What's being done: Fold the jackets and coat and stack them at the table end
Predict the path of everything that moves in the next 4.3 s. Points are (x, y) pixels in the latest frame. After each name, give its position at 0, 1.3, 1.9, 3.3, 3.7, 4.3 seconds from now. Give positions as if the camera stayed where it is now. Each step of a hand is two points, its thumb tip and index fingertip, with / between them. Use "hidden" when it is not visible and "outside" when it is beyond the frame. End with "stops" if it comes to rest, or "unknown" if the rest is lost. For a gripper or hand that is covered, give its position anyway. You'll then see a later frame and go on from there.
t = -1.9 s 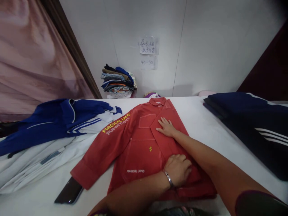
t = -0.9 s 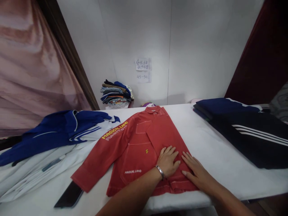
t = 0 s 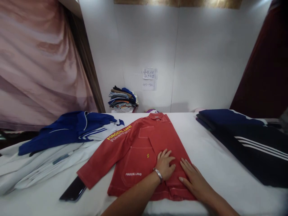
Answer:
red jacket with yellow lettering: (148, 151) (148, 151) (148, 151) hidden (161, 153) (163, 151)
left hand: (174, 166)/(177, 159) (161, 141)/(158, 137) (159, 140)/(155, 137) unknown
right hand: (180, 179)/(178, 162) (163, 160)/(162, 149) (173, 155)/(174, 146) (173, 154)/(173, 146) (187, 144)/(174, 141) (200, 143)/(183, 137)

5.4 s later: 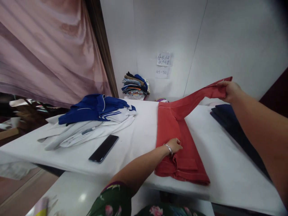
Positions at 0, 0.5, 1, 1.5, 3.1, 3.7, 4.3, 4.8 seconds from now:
red jacket with yellow lettering: (176, 135) (176, 136) (174, 136) (173, 138) (174, 136) (176, 138) (155, 143) (155, 137)
left hand: (182, 149)/(182, 145) (165, 133)/(167, 134) (162, 140)/(160, 134) (160, 144)/(159, 137) (160, 144)/(160, 136) (162, 148)/(158, 138) (126, 152)/(127, 144) (124, 154)/(128, 147)
right hand: (218, 86)/(218, 86) (180, 131)/(168, 119) (166, 165)/(161, 157) (164, 123)/(165, 115) (182, 122)/(187, 119) (186, 138)/(184, 136) (178, 132)/(175, 133) (178, 115)/(179, 115)

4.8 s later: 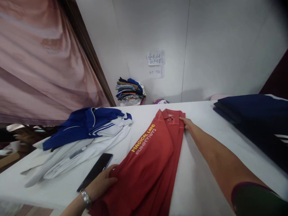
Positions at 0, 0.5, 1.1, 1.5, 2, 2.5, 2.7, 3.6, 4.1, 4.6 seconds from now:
red jacket with yellow lettering: (153, 153) (168, 151) (177, 155) (177, 156) (177, 156) (177, 156) (177, 156) (176, 160) (170, 165) (163, 152)
left hand: (118, 180)/(124, 168) (131, 136)/(136, 133) (153, 148)/(152, 139) (153, 149)/(153, 140) (156, 150)/(155, 140) (155, 150)/(153, 145) (141, 146)/(141, 146) (131, 145)/(123, 142) (131, 146)/(127, 138) (124, 128)/(123, 120)
right hand: (179, 117)/(179, 117) (237, 153)/(238, 148) (207, 124)/(211, 115) (202, 129)/(206, 126) (197, 128)/(201, 122) (189, 145)/(187, 138) (189, 146)/(187, 139) (185, 158)/(180, 147) (185, 157)/(181, 147) (178, 154)/(174, 144)

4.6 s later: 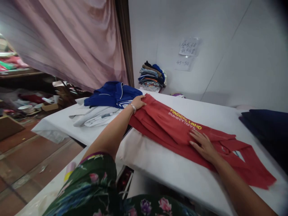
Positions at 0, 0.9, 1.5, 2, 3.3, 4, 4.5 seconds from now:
left hand: (146, 107)/(146, 100) (159, 119)/(156, 114) (159, 119)/(156, 114) (159, 118)/(156, 113) (161, 131)/(164, 128) (146, 124)/(149, 122) (144, 122)/(146, 120)
right hand: (190, 143)/(188, 135) (191, 137)/(189, 130) (218, 135)/(220, 132) (198, 146)/(202, 136) (179, 144)/(176, 135) (179, 142)/(175, 139) (179, 145)/(176, 138)

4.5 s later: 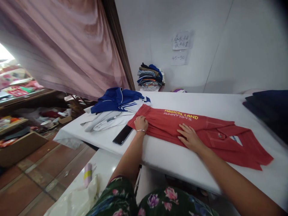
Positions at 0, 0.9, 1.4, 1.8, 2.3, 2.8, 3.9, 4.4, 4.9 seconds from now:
red jacket with yellow lettering: (184, 128) (184, 129) (186, 129) (191, 135) (189, 136) (187, 134) stops
left hand: (145, 120)/(146, 118) (136, 131)/(141, 123) (139, 127)/(145, 122) (140, 140)/(148, 133) (155, 111)/(154, 112) (153, 113)/(151, 114) (161, 118)/(158, 114) stops
right hand: (179, 137)/(176, 132) (217, 160)/(210, 150) (245, 159)/(230, 146) (264, 176)/(250, 164) (223, 127)/(219, 122) (228, 125)/(229, 126) (201, 125)/(201, 121) (223, 126)/(225, 123) (192, 133)/(192, 127)

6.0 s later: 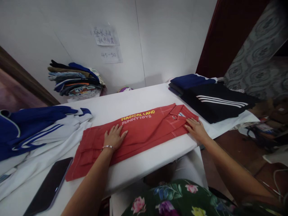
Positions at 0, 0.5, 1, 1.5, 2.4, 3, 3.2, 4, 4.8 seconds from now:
red jacket with yellow lettering: (139, 132) (139, 132) (139, 132) (139, 132) (145, 132) (144, 133) (146, 133) (147, 131) (147, 131)
left hand: (126, 131)/(123, 126) (126, 132)/(122, 126) (126, 132)/(122, 127) (120, 133)/(118, 129) (91, 140)/(84, 145) (94, 141)/(95, 136) (110, 145)/(111, 135) (80, 145)/(77, 145) (101, 133)/(97, 129)
right hand: (186, 126)/(185, 120) (185, 119)/(181, 118) (168, 124)/(165, 119) (139, 135)/(138, 126) (141, 135)/(139, 127) unknown

